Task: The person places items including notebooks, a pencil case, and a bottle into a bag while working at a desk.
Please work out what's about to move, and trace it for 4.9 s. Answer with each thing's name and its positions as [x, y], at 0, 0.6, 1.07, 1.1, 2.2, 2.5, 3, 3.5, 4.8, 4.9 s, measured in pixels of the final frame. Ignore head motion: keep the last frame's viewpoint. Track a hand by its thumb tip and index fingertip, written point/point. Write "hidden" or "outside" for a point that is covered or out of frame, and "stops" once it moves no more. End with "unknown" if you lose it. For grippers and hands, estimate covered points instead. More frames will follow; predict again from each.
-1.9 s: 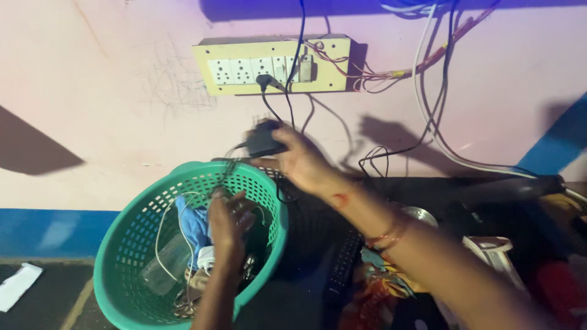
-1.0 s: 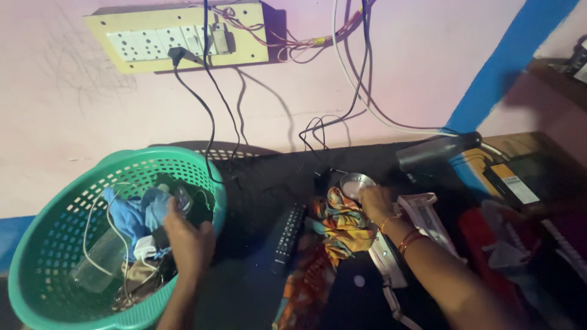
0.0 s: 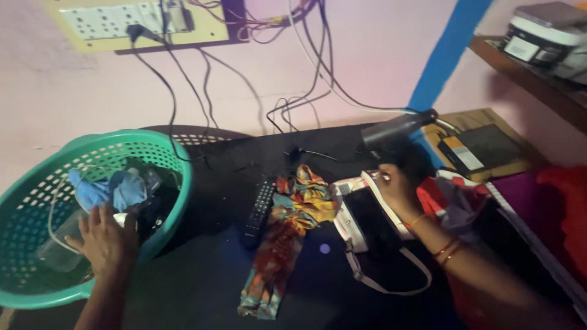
small steel bowl: [122, 220] [119, 237] [119, 237] [119, 237] [119, 237] [119, 237] hidden hidden hidden hidden
striped purse with strap: [369, 211] [378, 201] [378, 200] [380, 200] [40, 188] [98, 216] [96, 182] stops
black phone: [369, 216] [362, 209] [380, 208] [381, 208] [81, 160] [119, 186] [122, 193] [115, 189] stops
left hand: [133, 213]/[109, 202] [357, 238]/[345, 238] [372, 232]/[376, 229] [374, 232]/[378, 228] [43, 204]/[54, 196] [114, 233]/[119, 233] [146, 199]/[86, 188] [162, 196]/[113, 179] [160, 186]/[115, 172] [204, 178]/[163, 160]
right hand: [378, 175]/[383, 167] [357, 234]/[382, 200] [376, 230]/[395, 201] [378, 229]/[397, 201] [96, 188]/[110, 139] [119, 213]/[139, 176] [305, 194]/[309, 183] [333, 243]/[334, 242] [339, 175]/[343, 176] [363, 179]/[369, 179]

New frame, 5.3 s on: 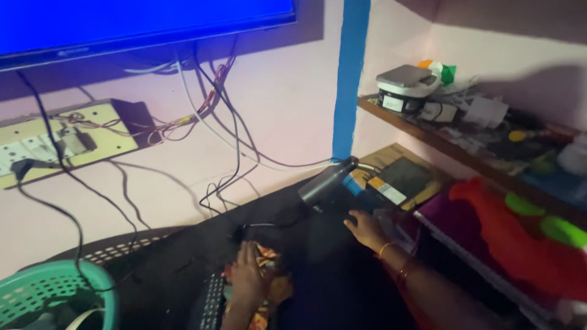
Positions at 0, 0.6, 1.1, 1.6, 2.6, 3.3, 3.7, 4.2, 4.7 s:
orange patterned cloth: [264, 280] [257, 272] [257, 270] [256, 299] [256, 299] [255, 304] [298, 285] [311, 266] [306, 268]
gray bottle with black cap: [327, 182] [326, 187] [326, 193] [292, 210] outside outside stops
left hand: [270, 267]/[250, 241] [288, 272]/[275, 254] [289, 271]/[272, 252] [296, 255]/[253, 232] outside [170, 313]/[150, 292] [301, 306]/[272, 269] [303, 274]/[275, 242] [353, 275]/[339, 238]
right hand: [345, 221]/[351, 211] [353, 175]/[344, 160] [355, 185]/[349, 172] [321, 198]/[311, 178] [252, 248]/[255, 233] [270, 309]/[267, 289] [309, 283]/[307, 271] [448, 230]/[469, 211] [550, 267]/[553, 253]

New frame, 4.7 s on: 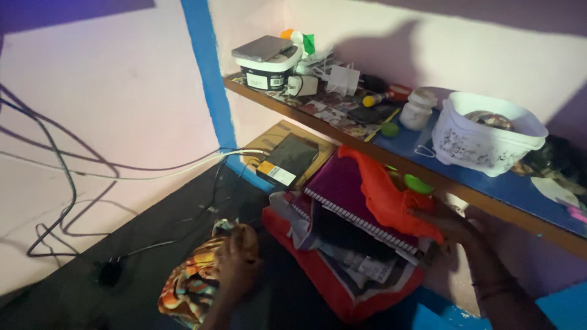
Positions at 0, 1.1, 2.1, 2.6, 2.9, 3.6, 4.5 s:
orange patterned cloth: [206, 273] [220, 257] stops
red plastic toy with green wheels: [393, 195] outside outside stops
purple spiral notebook: [349, 194] [349, 194] [349, 194] [373, 187] [364, 169] [379, 182] [388, 189]
pink cartoon pencil case with black back: [347, 234] [347, 234] [347, 234] [347, 234] [347, 234] [359, 223] [341, 210]
left hand: [259, 263]/[238, 229] outside outside [251, 314]/[233, 295] [319, 315]/[305, 296] [361, 235]/[352, 233] [324, 237]/[318, 229]
right hand: [411, 207]/[413, 193] outside [280, 263]/[285, 247] [376, 226]/[372, 204] [389, 195]/[388, 181] [386, 214]/[375, 204] [411, 177]/[402, 171]

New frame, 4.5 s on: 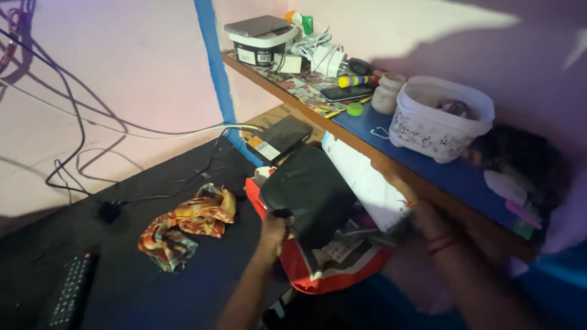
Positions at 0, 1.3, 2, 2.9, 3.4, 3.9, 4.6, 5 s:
purple spiral notebook: [365, 182] [339, 190] [263, 257] [182, 301] [194, 290] [191, 287] stops
pink cartoon pencil case with black back: [308, 194] [179, 286] [175, 287] [122, 320] stops
pink and purple picture book: hidden hidden hidden [358, 205] [362, 200] [344, 203] [345, 202] [339, 231]
left hand: [291, 219]/[288, 210] outside/[149, 325] [183, 305]/[182, 285] [161, 309]/[167, 298] [172, 304]/[170, 304] [173, 293]/[172, 288] [176, 291]/[175, 289] [176, 291]/[175, 292]
right hand: [387, 172]/[380, 164] [359, 157]/[356, 159] [282, 222]/[280, 211] [295, 234]/[302, 224] [350, 216]/[349, 206] [357, 195]/[354, 188] [383, 175]/[379, 161] [354, 211]/[352, 199]

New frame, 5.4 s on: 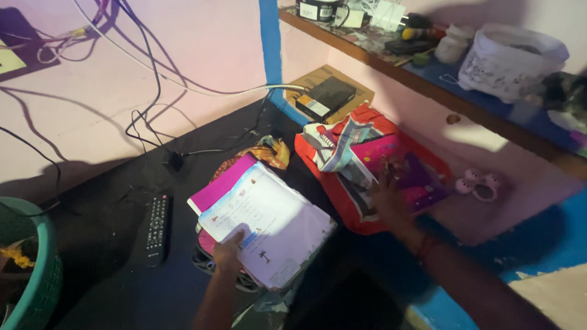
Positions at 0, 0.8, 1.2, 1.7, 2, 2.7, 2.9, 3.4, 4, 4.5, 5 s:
purple spiral notebook: [262, 220] [231, 221] [222, 186] [226, 184] [229, 181] [228, 185] [227, 184] [225, 183] [232, 182] [108, 224] outside
pink and purple picture book: [399, 172] [279, 192] [261, 222] [259, 228] [261, 226] [261, 228] [259, 228] [258, 227] [267, 223] [181, 274] [98, 304]
red printed shopping bag: [358, 174] [358, 174] [358, 174] [358, 174] [358, 174] [385, 168] [384, 169] [377, 165] [291, 153] [196, 172] [249, 230]
left hand: [241, 231]/[239, 230] [240, 230]/[239, 228] [231, 227]/[237, 222] [243, 229]/[237, 229] [245, 228]/[238, 228] [243, 232]/[242, 236] [242, 232]/[238, 236] [242, 229]/[238, 233] [251, 225]/[242, 227] [160, 270]/[151, 264] [80, 320]/[57, 302]
right hand: [375, 194]/[376, 183] [307, 181]/[299, 160] [285, 212]/[286, 189] [321, 197]/[331, 168] [371, 191]/[382, 166] [418, 157]/[420, 140] [425, 157]/[424, 151] [404, 153]/[407, 137] [386, 103]/[380, 74] [320, 121]/[323, 98] [302, 212]/[298, 208]

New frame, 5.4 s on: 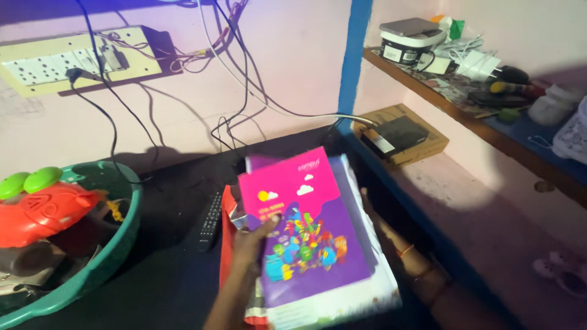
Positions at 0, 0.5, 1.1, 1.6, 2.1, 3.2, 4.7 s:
purple spiral notebook: [344, 266] [335, 273] [325, 268] [323, 267] [326, 267] [332, 268] [338, 237]
pink and purple picture book: [303, 227] [317, 244] [303, 236] [302, 235] [301, 236] [303, 232] [316, 194]
red printed shopping bag: [237, 252] [237, 252] [237, 252] [237, 252] [237, 252] [237, 252] [264, 241]
left hand: [275, 220]/[273, 214] [302, 241]/[276, 244] [282, 237]/[266, 236] [284, 236]/[256, 238] [265, 235]/[214, 253] [287, 243]/[276, 249] [276, 202]/[267, 198]
right hand: [354, 202]/[346, 203] [338, 236]/[332, 227] [323, 220]/[321, 217] [324, 223]/[322, 220] [326, 225]/[348, 206] [320, 222]/[322, 219] [339, 189]/[336, 177]

